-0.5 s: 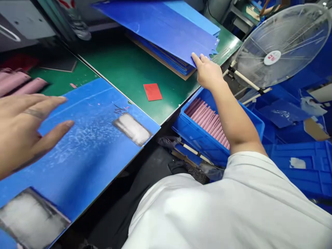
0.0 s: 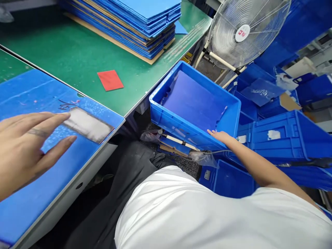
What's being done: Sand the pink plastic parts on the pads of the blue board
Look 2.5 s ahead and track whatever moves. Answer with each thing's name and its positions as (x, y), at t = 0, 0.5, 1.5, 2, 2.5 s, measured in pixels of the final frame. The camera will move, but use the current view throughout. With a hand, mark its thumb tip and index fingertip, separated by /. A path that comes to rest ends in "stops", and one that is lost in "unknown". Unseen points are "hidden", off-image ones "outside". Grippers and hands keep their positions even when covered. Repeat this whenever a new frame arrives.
dark blue divider sheet: (158, 69) (189, 108) hidden hidden hidden

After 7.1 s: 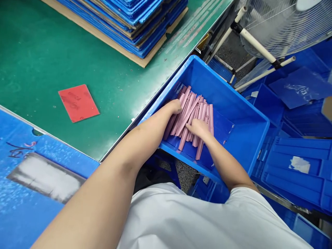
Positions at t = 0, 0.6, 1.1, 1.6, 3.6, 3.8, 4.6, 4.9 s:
bunch of smooth pink plastic parts: (191, 120) (195, 122) (194, 121) (196, 121) (196, 124) (195, 122) (197, 122) (198, 120)
right hand: (186, 125)/(190, 127) (210, 126)/(217, 122) (190, 109)/(199, 108) (220, 128)/(226, 127) unknown

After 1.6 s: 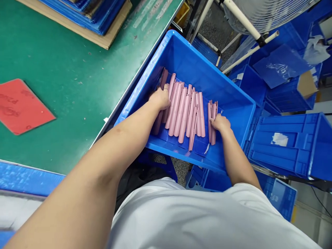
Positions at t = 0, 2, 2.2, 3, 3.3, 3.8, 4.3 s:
left hand: (168, 100)/(165, 83) (162, 119)/(161, 104) (161, 118)/(161, 105) (161, 118)/(161, 106) (160, 117)/(160, 103) stops

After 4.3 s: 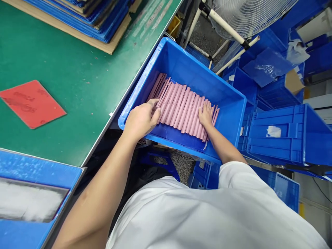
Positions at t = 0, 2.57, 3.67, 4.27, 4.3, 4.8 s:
bunch of smooth pink plastic parts: (184, 108) hidden hidden (136, 124) stops

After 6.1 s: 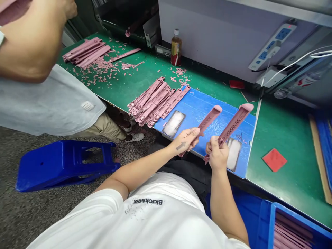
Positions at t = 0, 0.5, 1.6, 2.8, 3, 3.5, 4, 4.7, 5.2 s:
long pink perforated plastic part: (231, 129) (246, 127) (234, 134) stops
long pink perforated plastic part: (202, 127) (223, 142) (213, 148) stops
left hand: (202, 127)/(203, 137) (227, 143)/(217, 149) (171, 89)/(170, 86) (185, 82)/(184, 83) (181, 73)/(178, 74) (172, 89)/(173, 90) (171, 95)/(174, 94) (167, 70)/(162, 75) (158, 79)/(159, 79)
right hand: (213, 136)/(212, 144) (226, 135)/(222, 141) (218, 138)/(220, 148) stops

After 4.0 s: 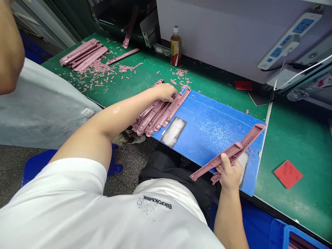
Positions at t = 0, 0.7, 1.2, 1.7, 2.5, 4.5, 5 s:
long pink perforated plastic part: (243, 149) (243, 149) (242, 149) (242, 144) outside hidden (276, 175)
long pink perforated plastic part: (217, 161) (218, 161) (217, 161) (216, 159) (159, 107) (164, 110) (166, 77)
left hand: (170, 100)/(173, 98) (165, 73)/(161, 78) (156, 82)/(158, 83) (167, 77)/(166, 76) (177, 122)/(170, 128) (174, 118)/(166, 128) (168, 88)/(157, 90)
right hand: (222, 153)/(226, 163) (223, 153)/(225, 163) (222, 152)/(225, 162) (221, 151)/(226, 163) (302, 184)/(273, 187) unknown

